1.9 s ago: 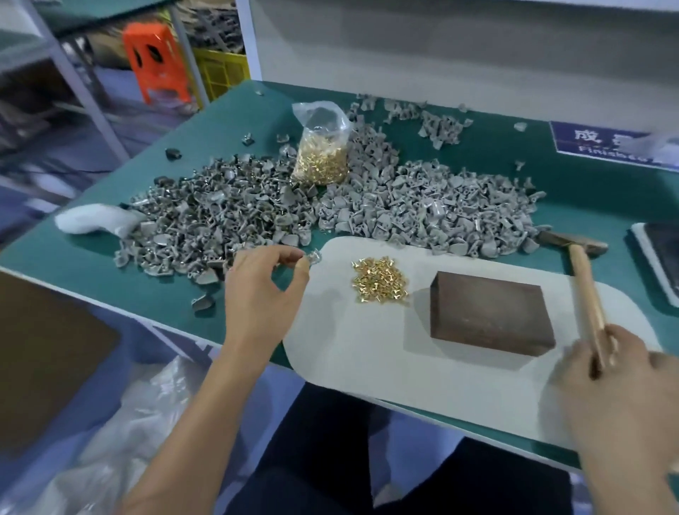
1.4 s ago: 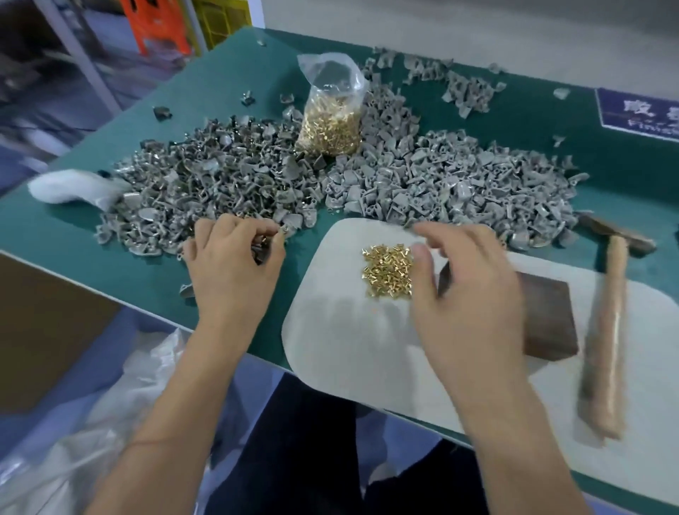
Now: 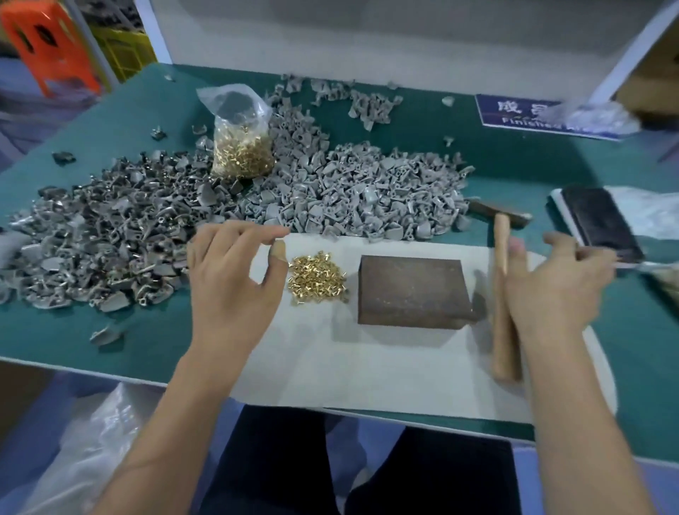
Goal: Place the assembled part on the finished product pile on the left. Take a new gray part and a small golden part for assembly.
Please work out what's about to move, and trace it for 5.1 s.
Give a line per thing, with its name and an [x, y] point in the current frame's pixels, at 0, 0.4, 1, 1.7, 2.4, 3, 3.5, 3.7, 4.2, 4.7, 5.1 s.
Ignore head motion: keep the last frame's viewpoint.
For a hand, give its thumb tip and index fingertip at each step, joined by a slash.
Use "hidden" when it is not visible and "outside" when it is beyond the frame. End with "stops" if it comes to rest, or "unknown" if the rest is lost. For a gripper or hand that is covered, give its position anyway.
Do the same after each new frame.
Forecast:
wooden-handled hammer: [504, 285] [520, 270] [588, 268] [537, 271] [535, 291] stops
black phone on white base: [598, 224] [598, 224] [641, 235] [631, 237] stops
small gray part: hidden hidden hidden [364, 229] [361, 216] [271, 273] [270, 274] [263, 270] [263, 272] [269, 274] [365, 273]
small golden rivet: hidden hidden hidden hidden hidden hidden hidden hidden hidden [298, 276] [364, 279]
left hand: [273, 243]/[282, 233] [390, 225]/[390, 217] [389, 236]/[377, 225] [385, 235]/[381, 226] [355, 212]/[361, 200] [259, 275]/[259, 270] [261, 281]/[258, 274] [256, 277]/[253, 273] [257, 279]/[252, 278] [257, 274]/[257, 272] [352, 272]/[355, 268]
right hand: [517, 244]/[545, 245] [511, 261]/[522, 249] [582, 256]/[590, 262] [536, 251]/[541, 270] [370, 243]/[363, 246] [292, 279]/[296, 279] [302, 265]/[296, 263] [293, 282]/[297, 273] [279, 281]/[280, 281] [301, 279]/[297, 276] [400, 266]/[389, 249]

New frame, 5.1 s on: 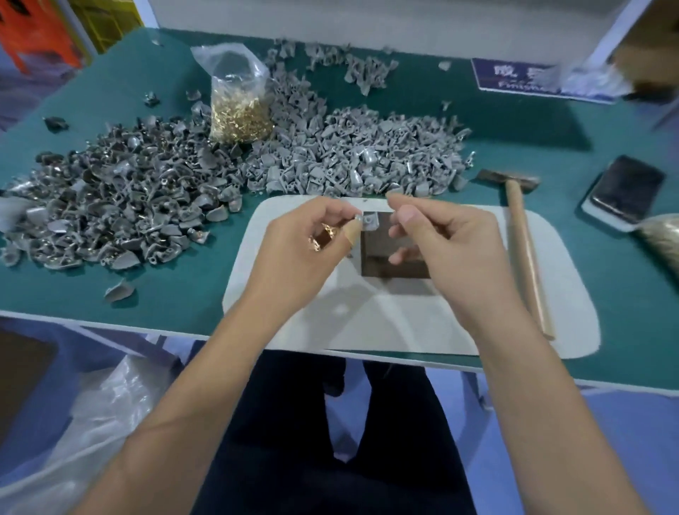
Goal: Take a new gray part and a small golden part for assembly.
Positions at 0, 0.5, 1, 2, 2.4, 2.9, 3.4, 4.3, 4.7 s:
wooden-handled hammer: [525, 246] [525, 246] [525, 246] [525, 246] [525, 246] [525, 246] [529, 239] [524, 224] [505, 231]
small gray part: [369, 221] [421, 235] [418, 227] [418, 229] [418, 231] [420, 229] [428, 234] stops
small golden rivet: [368, 228] [438, 231] [419, 228] [419, 229] [420, 231] [420, 229] hidden hidden hidden
left hand: [356, 221]/[360, 216] [413, 231]/[411, 230] [414, 227]/[412, 225] [411, 228]/[412, 225] [411, 229]/[413, 225] [416, 231]/[414, 226] [418, 228]/[417, 227] stops
right hand: [402, 214]/[391, 197] [447, 229]/[443, 230] [423, 221]/[419, 226] [429, 216]/[419, 225] [428, 224]/[417, 228] [431, 225]/[418, 229] [526, 242]/[530, 228] [516, 209]/[514, 211] [500, 219]/[481, 219]

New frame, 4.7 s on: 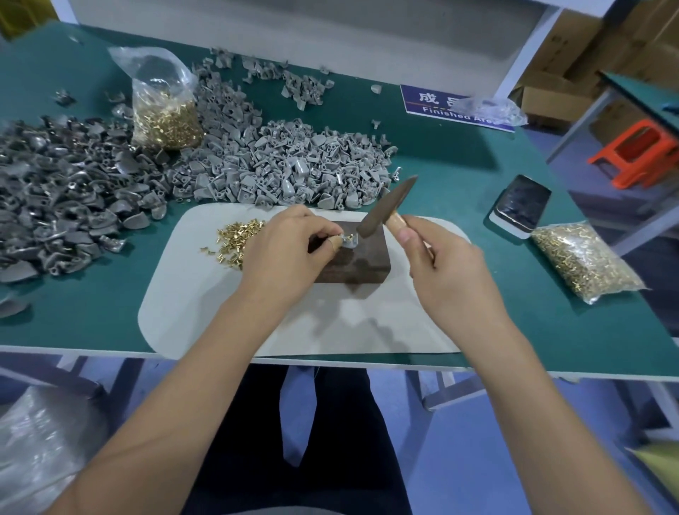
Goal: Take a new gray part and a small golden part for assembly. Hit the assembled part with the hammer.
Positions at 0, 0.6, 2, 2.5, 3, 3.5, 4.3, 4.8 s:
wooden-handled hammer: [408, 236] [411, 219] [466, 299] stops
small gray part: [349, 240] [351, 241] [337, 243] [170, 239] [38, 206] hidden hidden hidden
left hand: [339, 233]/[339, 230] [338, 233]/[337, 234] [323, 240]/[325, 238] [155, 242]/[159, 231] [28, 206]/[26, 206] [3, 206]/[11, 195] [206, 198]/[204, 181] [196, 200]/[192, 194]
right hand: [405, 225]/[391, 226] [415, 210]/[401, 226] [365, 248]/[360, 229] [181, 230]/[177, 230] [44, 188]/[40, 196] [97, 169]/[87, 173] [275, 194]/[269, 197] [258, 212]/[255, 215]

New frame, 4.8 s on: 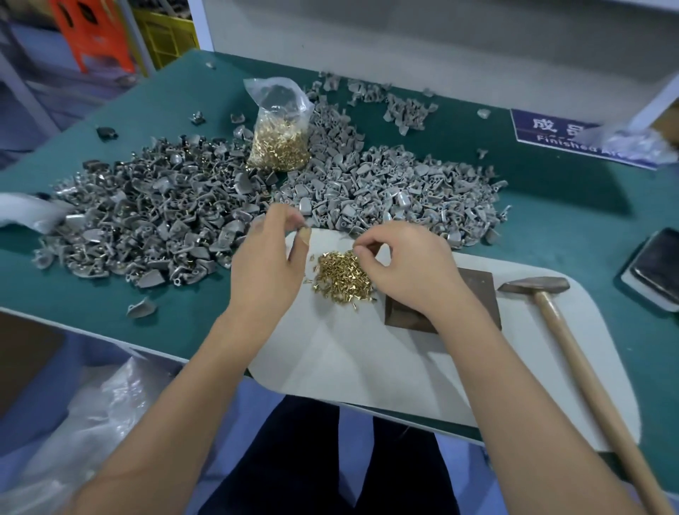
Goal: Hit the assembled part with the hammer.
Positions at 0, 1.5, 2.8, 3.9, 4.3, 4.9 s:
small gray part: hidden [387, 262] [448, 287] [430, 277] [442, 294] [436, 290]
small golden rivet: hidden hidden [477, 295] [460, 284] hidden hidden
left hand: [303, 229]/[300, 222] [378, 251]/[391, 252] [434, 284]/[441, 273] [416, 265]/[418, 266] [430, 283]/[431, 278] [429, 284]/[435, 278]
right hand: [361, 247]/[356, 248] [451, 256]/[458, 239] [496, 302]/[491, 280] [469, 287]/[462, 278] [477, 271]/[474, 273] [451, 285]/[440, 286]

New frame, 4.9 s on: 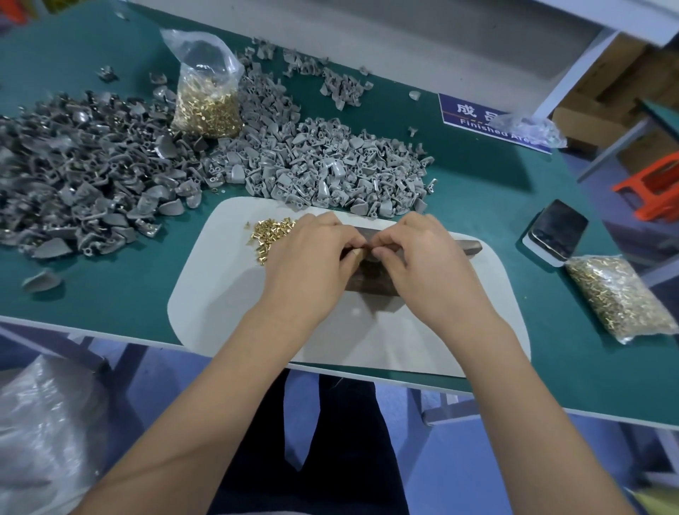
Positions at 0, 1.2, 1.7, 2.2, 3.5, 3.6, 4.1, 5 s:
wooden-handled hammer: [470, 248] [470, 248] [470, 248] [487, 311] [460, 255] [452, 256] [456, 254] [479, 305]
small gray part: [367, 251] [367, 249] [368, 248] [390, 252] stops
left hand: [360, 245]/[366, 239] [361, 246]/[363, 243] [365, 245]/[366, 241] [383, 246]/[380, 245] stops
right hand: [380, 245]/[371, 247] [379, 243]/[370, 248] [380, 245]/[372, 252] [471, 281]/[484, 283] [459, 249]/[439, 245] [448, 253]/[431, 241] [450, 247]/[433, 248] [452, 268]/[453, 254]

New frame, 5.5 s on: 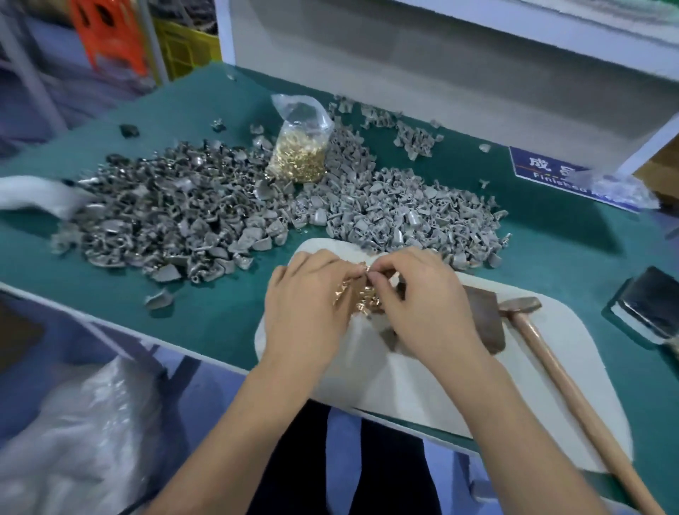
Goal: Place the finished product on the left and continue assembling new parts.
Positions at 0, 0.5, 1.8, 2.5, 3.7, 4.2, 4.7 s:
small gray part: [366, 270] [216, 238] hidden hidden hidden hidden hidden
left hand: [356, 283]/[360, 274] [207, 251]/[201, 237] [323, 259]/[326, 260] [327, 262]/[328, 267] [359, 301]/[360, 300] [377, 280]/[369, 280] [386, 282]/[364, 285]
right hand: [375, 276]/[373, 276] [227, 233]/[225, 233] [410, 255]/[404, 267] [411, 257]/[404, 263] [408, 257]/[401, 265] [415, 250]/[407, 255] [418, 249]/[409, 252]

